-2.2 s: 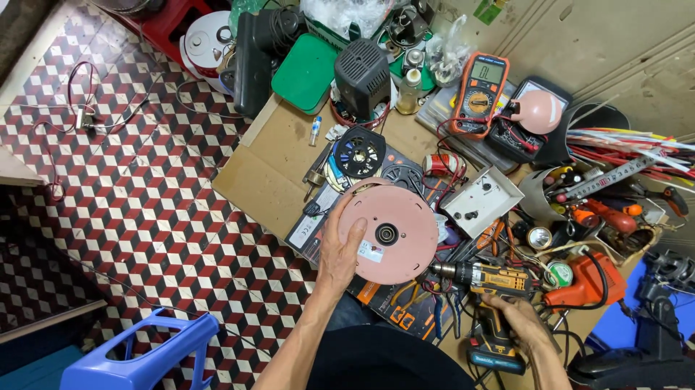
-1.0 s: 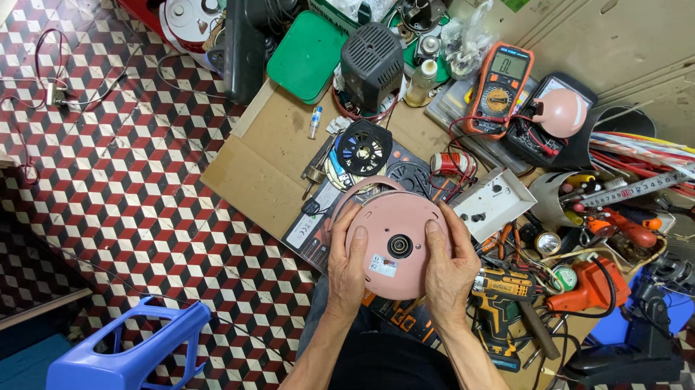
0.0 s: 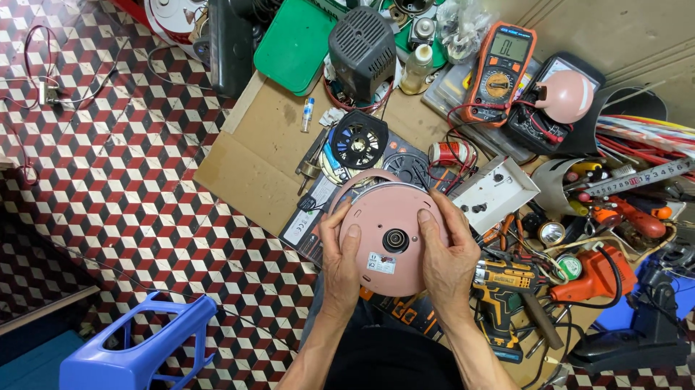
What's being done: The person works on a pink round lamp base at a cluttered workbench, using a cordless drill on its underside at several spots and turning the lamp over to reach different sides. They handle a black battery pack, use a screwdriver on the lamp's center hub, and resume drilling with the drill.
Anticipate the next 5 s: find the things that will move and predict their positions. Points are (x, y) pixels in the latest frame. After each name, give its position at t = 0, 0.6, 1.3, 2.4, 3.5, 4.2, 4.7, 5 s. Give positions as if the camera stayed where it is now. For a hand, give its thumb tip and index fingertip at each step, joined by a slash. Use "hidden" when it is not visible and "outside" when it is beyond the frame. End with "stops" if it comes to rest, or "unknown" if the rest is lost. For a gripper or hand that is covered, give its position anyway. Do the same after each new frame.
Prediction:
pink round appliance base: (395, 239) (399, 235) (399, 236) (403, 232) (390, 257) (403, 249) stops
left hand: (352, 229)/(348, 206) (355, 217)/(355, 196) (356, 215)/(357, 193) (368, 197)/(373, 182) (364, 227)/(357, 217) (374, 218)/(369, 208) (380, 216)/(371, 205) (378, 214)/(369, 202)
right hand: (424, 215)/(433, 194) (432, 209)/(437, 192) (435, 213)/(443, 194) (440, 211)/(441, 196) (482, 244)/(476, 253) (522, 228)/(524, 239) (453, 270)/(474, 260) (451, 269)/(449, 257)

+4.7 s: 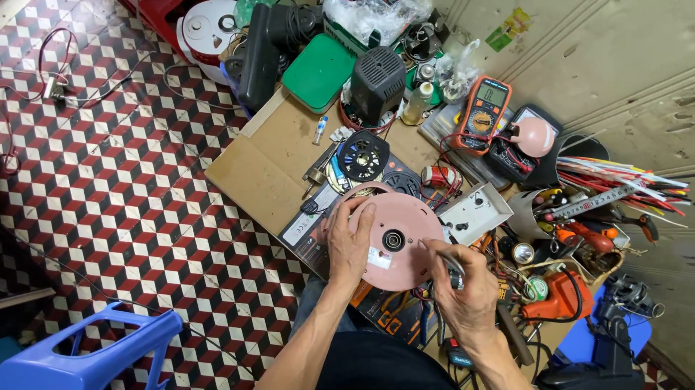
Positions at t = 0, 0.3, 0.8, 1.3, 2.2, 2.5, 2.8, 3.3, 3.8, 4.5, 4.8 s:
metal tweezers: (451, 263) (454, 263) (413, 241) (398, 227) (449, 228) (436, 228) (437, 228) (440, 227) (420, 243) (443, 264) (442, 263)
right hand: (434, 253)/(452, 242) (431, 254)/(430, 244) (397, 236)/(399, 225) (387, 229)/(387, 219) (426, 227)/(428, 220) (421, 231)/(425, 224) (421, 230)/(422, 224) (422, 229)/(424, 223) (405, 241)/(407, 233) (425, 265)/(429, 258) (423, 265)/(426, 258)

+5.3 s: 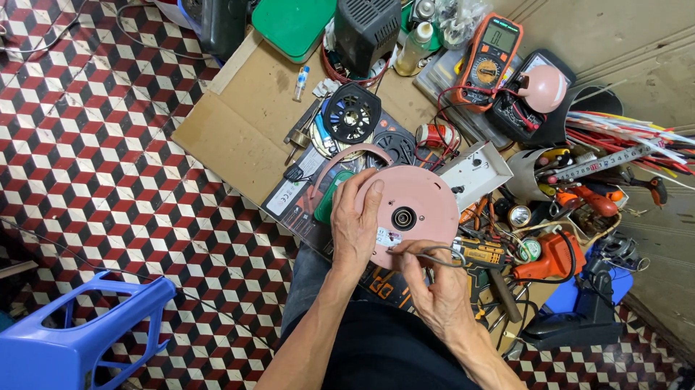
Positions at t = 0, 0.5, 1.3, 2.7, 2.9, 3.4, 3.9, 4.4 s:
metal tweezers: (430, 255) (467, 243) (388, 220) (413, 280) (446, 264) hidden hidden hidden
black flashlight with orange rim: (516, 214) (516, 214) (516, 214) (516, 214) (516, 214) (516, 214) (533, 226) (557, 300)
left hand: (379, 185)/(371, 172) (379, 185)/(369, 171) (369, 187)/(360, 174) (399, 294)/(406, 281) (375, 276)/(382, 265) (359, 250)/(355, 233) (352, 254)/(349, 246) (384, 235)/(383, 222)
right hand: (409, 256)/(410, 248) (436, 249)/(435, 244) (398, 241)/(400, 229) (411, 291)/(400, 289) (448, 279)/(436, 281) (506, 243)/(512, 237) (519, 235)/(544, 228) (552, 316)/(546, 277)

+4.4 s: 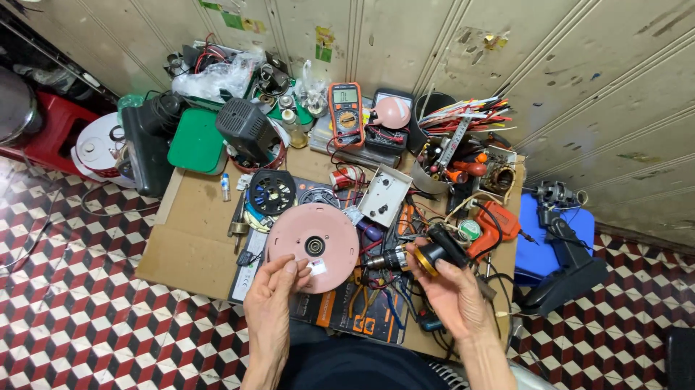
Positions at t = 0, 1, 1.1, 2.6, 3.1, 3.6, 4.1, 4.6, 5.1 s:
pink round appliance base: (314, 247) (314, 247) (314, 247) (314, 247) (314, 247) (314, 247) (307, 259) (302, 259) (300, 256)
black flashlight with orange rim: (441, 250) (327, 294) (317, 296) (321, 320) (322, 324) (334, 300) (329, 279) (344, 282) (339, 279)
left hand: (290, 264)/(294, 256) (271, 233)/(280, 229) (271, 235)/(280, 231) (276, 239)/(282, 232) (278, 240)/(283, 231) (260, 221)/(262, 219) (276, 246)/(287, 232) (290, 257)/(301, 239) (285, 288)/(288, 274)
right hand: (441, 264)/(433, 238) (299, 300)/(351, 272) (290, 301)/(337, 275) (297, 320)/(340, 300) (299, 321)/(342, 306) (311, 301)/(354, 287) (304, 284)/(347, 268) (321, 284)/(363, 271) (318, 283)/(357, 269)

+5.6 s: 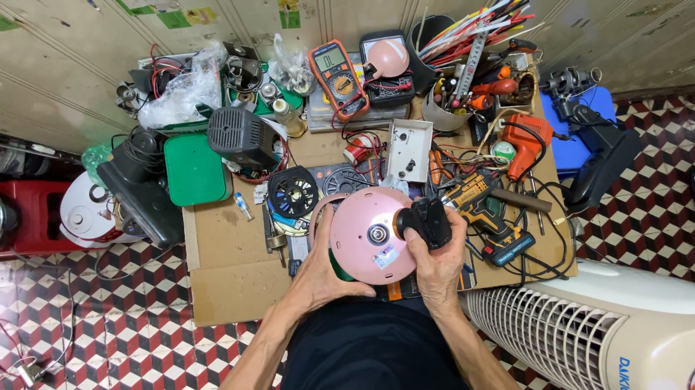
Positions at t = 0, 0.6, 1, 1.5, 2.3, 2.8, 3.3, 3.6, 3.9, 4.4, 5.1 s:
black flashlight with orange rim: (424, 223) (411, 236) (407, 238) (406, 262) (406, 284) (432, 284) (433, 295) (431, 293) (431, 285) (450, 257) (458, 250)
left hand: (371, 297)/(325, 207) (371, 296)/(339, 206) (370, 296)/(340, 207) (370, 295)/(340, 207) (370, 296)/(341, 209) (372, 298)/(341, 211) (372, 298)/(340, 212) (372, 297)/(340, 211) (373, 296)/(339, 209) (375, 268)/(372, 247) (380, 255)/(382, 242)
right hand: (409, 234)/(437, 208) (396, 248)/(427, 218) (393, 250)/(417, 222) (387, 271)/(420, 240) (385, 290)/(419, 261) (409, 288)/(449, 261) (410, 301)/(448, 273) (409, 298)/(448, 271) (409, 287)/(445, 261) (431, 265)/(468, 237) (445, 261)/(470, 229)

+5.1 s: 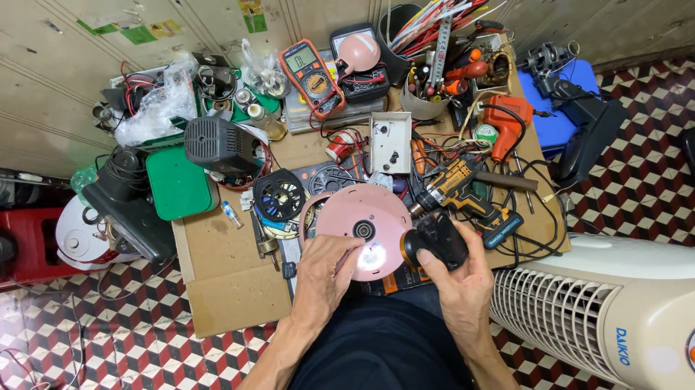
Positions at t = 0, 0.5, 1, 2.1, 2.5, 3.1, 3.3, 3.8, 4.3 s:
black flashlight with orange rim: (434, 243) (400, 243) (411, 239) (423, 238) (432, 232) (473, 184) (480, 156) (450, 119) (432, 121)
left hand: (357, 255)/(358, 242) (357, 257)/(358, 243) (363, 258)/(362, 247) (366, 269)/(366, 251) (366, 274)/(369, 252) (363, 254)/(357, 243) (364, 254)/(359, 244) (365, 253)/(338, 238) (377, 249)/(325, 236)
right hand: (422, 256)/(445, 220) (384, 257)/(410, 219) (395, 252)/(422, 216) (409, 251)/(434, 218) (419, 243)/(444, 213) (460, 194)/(483, 169) (465, 168)/(484, 145) (458, 114)/(451, 116) (465, 159)/(472, 149)

